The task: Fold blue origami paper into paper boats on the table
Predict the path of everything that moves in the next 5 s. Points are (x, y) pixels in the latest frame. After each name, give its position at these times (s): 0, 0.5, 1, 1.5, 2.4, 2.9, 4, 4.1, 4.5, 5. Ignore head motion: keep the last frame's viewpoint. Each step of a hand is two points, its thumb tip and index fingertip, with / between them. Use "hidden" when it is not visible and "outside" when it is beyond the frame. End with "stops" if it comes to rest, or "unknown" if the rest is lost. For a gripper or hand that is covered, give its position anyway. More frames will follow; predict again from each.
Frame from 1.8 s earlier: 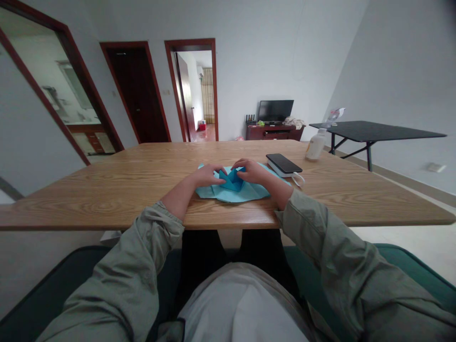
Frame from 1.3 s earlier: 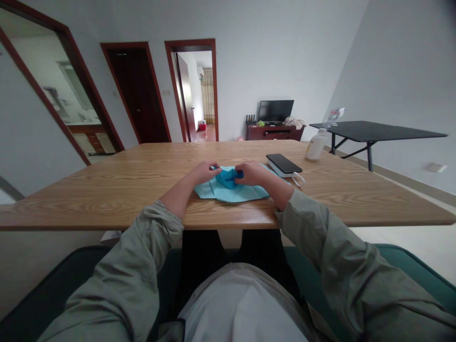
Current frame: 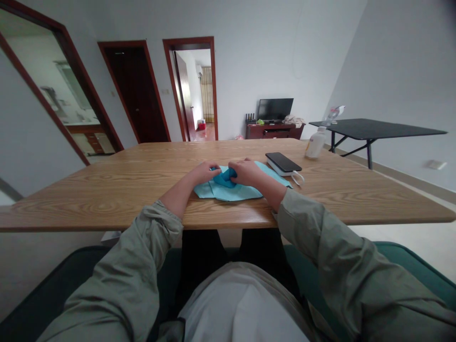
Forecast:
dark blue folded paper boat: (225, 178) (225, 178) (225, 177) (226, 177) (227, 172) (200, 149) (194, 159) (195, 160) (196, 161) (191, 161)
left hand: (221, 172)/(220, 174) (222, 172)/(222, 173) (224, 175)/(221, 170) (221, 175)/(221, 169) (216, 176)/(214, 173) (195, 157)/(193, 156) (192, 167)/(191, 166) (194, 168)/(192, 166) (197, 166)/(195, 159) unknown
right hand: (233, 178)/(231, 171) (230, 179)/(231, 169) (230, 180)/(231, 175) (252, 153)/(257, 144) (233, 174)/(232, 170) (244, 168)/(248, 161) (238, 173)/(241, 168) (238, 173)/(241, 168) unknown

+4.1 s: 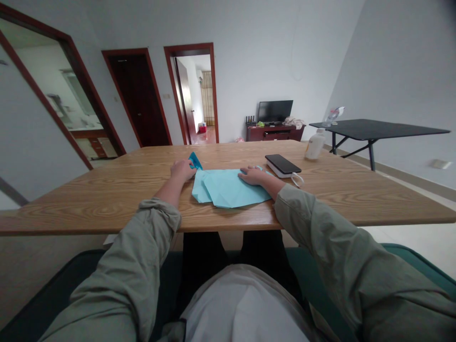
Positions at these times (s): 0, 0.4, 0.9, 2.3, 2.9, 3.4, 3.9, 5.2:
light blue origami paper sheet: (232, 188) (232, 188) (232, 188) (230, 187) (227, 182) (216, 174) (224, 163) (214, 169)

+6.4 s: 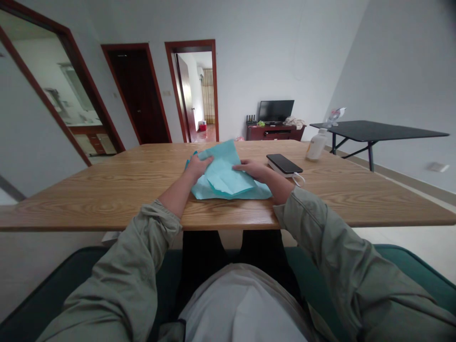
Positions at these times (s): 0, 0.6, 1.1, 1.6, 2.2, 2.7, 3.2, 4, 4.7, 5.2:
light blue origami paper sheet: (224, 169) (222, 165) (234, 172) (229, 170) (231, 188) (227, 182) (227, 177) (231, 157) (226, 155) (228, 163)
left hand: (214, 158)/(211, 158) (208, 153)/(206, 152) (208, 150)/(222, 157) (223, 169)/(222, 166) (227, 179)/(225, 180) (225, 172)/(218, 176) (220, 163)/(214, 172) (219, 159)/(214, 162) (224, 157)/(223, 149) (216, 155)/(215, 149)
right hand: (232, 169)/(230, 169) (236, 161)/(236, 161) (239, 161)/(237, 159) (240, 152)/(235, 154) (226, 174)/(225, 176) (232, 167)/(237, 173) (234, 159)/(241, 167) unknown

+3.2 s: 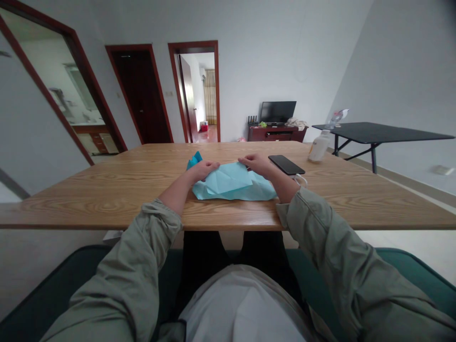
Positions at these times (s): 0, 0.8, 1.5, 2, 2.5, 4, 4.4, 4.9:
light blue origami paper sheet: (229, 178) (233, 157) (228, 155) (230, 163) (229, 182) (225, 184) stops
left hand: (222, 163)/(216, 172) (221, 159)/(216, 163) (226, 158)/(225, 150) (218, 156)/(217, 149) (213, 172)/(214, 168) unknown

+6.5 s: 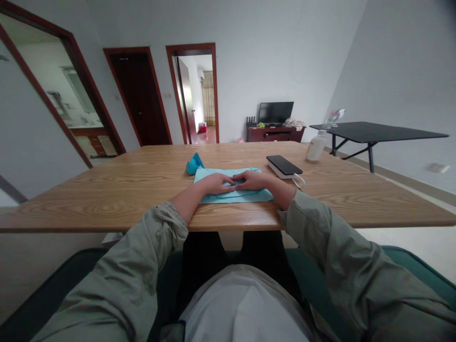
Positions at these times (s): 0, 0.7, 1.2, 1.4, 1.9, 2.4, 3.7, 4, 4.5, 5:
left hand: (234, 190)/(236, 186) (234, 189)/(235, 186) (235, 188)/(233, 177) (236, 189)/(234, 176) (235, 187)/(233, 176) (231, 187)/(231, 174) (225, 201)/(232, 175) (221, 192)/(231, 173) (223, 187)/(225, 180) (223, 190)/(224, 181)
right hand: (235, 190)/(229, 180) (237, 185)/(232, 182) (234, 187)/(230, 177) (234, 187)/(231, 176) (233, 186)/(230, 176) (230, 190)/(226, 179) (230, 199)/(226, 178) (234, 193)/(228, 180) (237, 184)/(235, 181) (244, 184)/(240, 181)

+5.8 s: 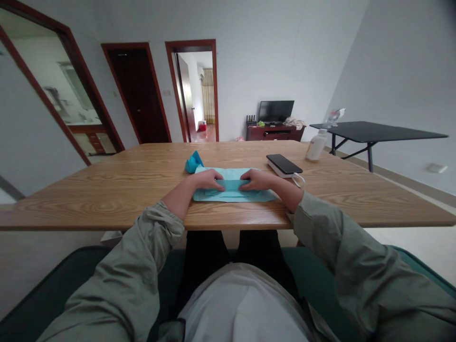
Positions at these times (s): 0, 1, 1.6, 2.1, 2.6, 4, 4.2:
light blue origami paper sheet: (232, 185) (230, 181) (232, 171) (231, 159) (230, 155) (229, 159) (229, 159)
left hand: (225, 190)/(219, 188) (221, 190)/(220, 179) (222, 172)/(217, 170) (213, 160)/(208, 153) (209, 156)/(205, 155) (211, 155)/(207, 153) (213, 158)/(209, 153)
right hand: (241, 189)/(247, 189) (243, 188)/(239, 181) (243, 172)/(243, 171) (248, 162)/(251, 156) (249, 160)/(258, 156) (246, 167)/(246, 169) (247, 167)/(247, 169)

